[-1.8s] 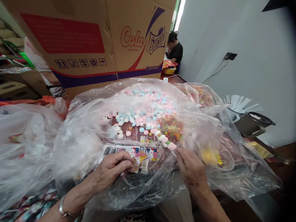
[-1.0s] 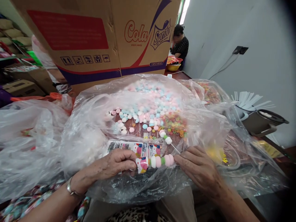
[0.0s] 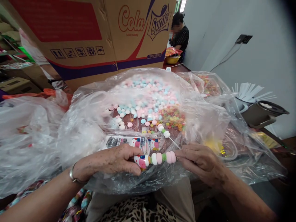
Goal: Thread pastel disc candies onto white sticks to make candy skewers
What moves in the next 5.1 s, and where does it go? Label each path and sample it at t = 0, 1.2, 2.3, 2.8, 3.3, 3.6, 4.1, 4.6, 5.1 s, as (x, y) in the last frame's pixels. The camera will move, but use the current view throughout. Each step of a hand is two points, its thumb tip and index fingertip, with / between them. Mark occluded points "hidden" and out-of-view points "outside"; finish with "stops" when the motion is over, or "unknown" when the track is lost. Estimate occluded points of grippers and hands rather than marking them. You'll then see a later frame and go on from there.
pink, white and green candy skewer: (160, 158) (154, 163) (149, 163) (149, 160) (149, 162) (146, 166) (143, 167) (147, 159) (142, 166)
printed clear candy wrapper: (141, 162) (145, 166) (142, 164) (139, 163) (138, 166) (139, 166) (138, 167) (135, 159) (136, 166)
left hand: (144, 174)/(146, 169) (152, 184)/(145, 174) (152, 184)/(143, 171) (143, 178)/(141, 169) (139, 183)/(139, 171) (146, 185)/(138, 174) (145, 186)/(146, 170) (140, 173)/(140, 163) (144, 187)/(137, 171)
right hand: (178, 155)/(179, 165) (171, 156)/(171, 163) (166, 160)/(170, 169) (168, 157)/(167, 165) (166, 160)/(171, 170) (163, 162)/(166, 170) (161, 167)/(166, 175) (166, 158)/(165, 165) (160, 167)/(163, 175)

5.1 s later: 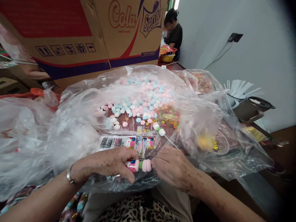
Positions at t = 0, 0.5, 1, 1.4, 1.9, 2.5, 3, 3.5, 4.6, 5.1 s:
pink, white and green candy skewer: (137, 165) (140, 168) (139, 166) (142, 161) (143, 165) (139, 168) (138, 163) (137, 158) (134, 173) (131, 176)
printed clear candy wrapper: (131, 166) (139, 169) (139, 166) (141, 161) (143, 165) (139, 168) (137, 165) (135, 161) (130, 175) (129, 177)
left hand: (140, 187)/(133, 171) (145, 186)/(142, 173) (141, 182)/(137, 171) (147, 170)/(140, 169) (152, 174)/(147, 170) (147, 151)/(142, 164) (145, 144)/(142, 153) (142, 145)/(138, 154) (146, 164)/(145, 172) (152, 165)/(143, 172)
right hand: (156, 165)/(158, 174) (150, 167)/(150, 177) (148, 162)/(151, 170) (163, 151)/(162, 155) (155, 155)/(157, 161) (154, 145)/(156, 154) (144, 151)/(149, 158) (159, 139)/(158, 140) (147, 156)/(147, 165) (151, 167)/(146, 160)

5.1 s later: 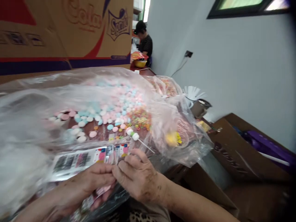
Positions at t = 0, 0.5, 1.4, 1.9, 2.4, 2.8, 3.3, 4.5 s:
pink, white and green candy skewer: (96, 197) (119, 170) (119, 182) (120, 185) (125, 188) (119, 182) (114, 180) (123, 189)
printed clear candy wrapper: (92, 200) (118, 171) (117, 183) (119, 186) (124, 190) (117, 186) (112, 183) (122, 194)
gold twist tie: hidden hidden hidden (182, 129) (202, 129) (130, 159) (125, 155) (127, 154)
left hand: (122, 176)/(113, 187) (121, 171)/(118, 179) (129, 170)/(124, 181) (132, 173)/(126, 184) (136, 174)/(133, 183) (129, 161)/(127, 162) (128, 157)/(123, 161) (91, 144)/(121, 157)
right hand: (121, 179)/(116, 172) (175, 139)/(170, 140) (185, 133)/(182, 136) (184, 133)/(182, 136) (197, 135)/(193, 133) (134, 160)/(131, 170) (129, 164)/(125, 162) (130, 151)/(128, 159)

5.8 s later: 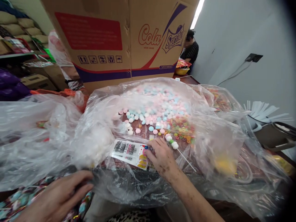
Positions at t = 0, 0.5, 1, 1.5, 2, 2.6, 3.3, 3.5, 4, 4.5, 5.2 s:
white, green and orange candy skewer: (173, 144) (173, 144) (173, 144) (173, 144) (173, 144) (156, 147) (141, 149) (142, 154) (142, 156) (142, 153) (146, 152)
printed clear candy wrapper: (130, 154) (138, 157) (145, 155) (153, 161) (143, 146) (158, 161) (141, 158) (142, 163) (142, 164) (142, 162) (145, 162)
blue and white disc candies: hidden hidden hidden hidden hidden hidden hidden hidden (158, 129) (162, 126) (157, 137)
left hand: (93, 186)/(94, 182) (135, 145)/(141, 137) (146, 156)/(141, 163) (153, 162)/(147, 172) (146, 145)/(144, 158) (163, 161)/(160, 174) (136, 162)/(135, 175) (135, 166)/(132, 180) (134, 169)/(134, 180) (134, 166)/(136, 177) (138, 163)/(140, 176)
right hand: (148, 149)/(147, 150) (148, 141)/(145, 145) (156, 151)/(154, 158) (160, 157)/(162, 173) (181, 151)/(183, 156) (161, 162)/(159, 165) (171, 131)/(167, 130) (164, 125)/(162, 124) (160, 130)/(157, 130) (160, 128)/(160, 126) (158, 139)/(158, 134)

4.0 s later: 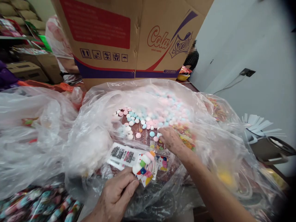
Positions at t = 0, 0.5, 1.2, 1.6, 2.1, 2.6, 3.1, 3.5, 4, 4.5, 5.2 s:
white, green and orange candy skewer: (142, 164) (142, 161) (147, 161) (146, 160) (144, 161) (152, 154) (151, 144) (173, 159) (172, 166) (171, 171) (170, 173)
printed clear candy wrapper: (144, 175) (144, 173) (148, 174) (148, 172) (148, 173) (154, 165) (154, 163) (143, 168) (144, 172) (144, 174) (144, 179)
blue and white disc candies: (159, 134) (164, 133) (162, 146) (157, 147) (155, 153) (161, 142) (149, 129) (158, 153) (156, 165) (155, 169) (153, 174)
left hand: (136, 180)/(134, 194) (136, 177)/(137, 190) (141, 175)/(142, 189) (141, 176)/(143, 189) (142, 174)/(145, 184) (151, 169)/(147, 185) (156, 164)/(154, 172) (141, 168)/(140, 181) (140, 176)/(142, 186) (139, 176)/(138, 191) (140, 181)/(139, 189)
right hand: (161, 136)/(158, 136) (163, 134)/(162, 132) (163, 148)/(162, 143) (159, 150)/(155, 142) (160, 157)/(150, 149) (168, 149)/(164, 133) (156, 166)/(152, 173) (195, 171)/(188, 173) (198, 173)/(191, 178) (197, 176)/(188, 178) (196, 177)/(188, 181)

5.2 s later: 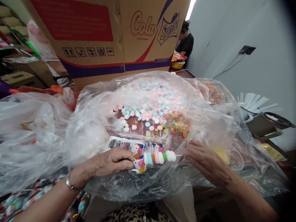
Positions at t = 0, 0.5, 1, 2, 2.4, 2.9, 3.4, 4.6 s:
white, green and orange candy skewer: (164, 157) (171, 152) (165, 157) (164, 157) (164, 157) (163, 159) (161, 159) (160, 160)
blue and white disc candies: (148, 158) (153, 152) (147, 159) (147, 157) (147, 157) (146, 156) (146, 156) (144, 159)
left hand: (134, 165)/(135, 172) (135, 160)/(139, 168) (135, 165)/(136, 172) (135, 161)/(136, 167) (134, 166)/(136, 171) (133, 155)/(131, 161) (134, 162)/(129, 165) (136, 160)/(135, 164)
right hand: (186, 156)/(180, 161) (193, 154)/(187, 159) (189, 157)/(181, 160) (189, 159)/(181, 161) (189, 158)/(181, 159) (189, 162)/(181, 163) (188, 161)/(180, 163) (184, 159)/(180, 165)

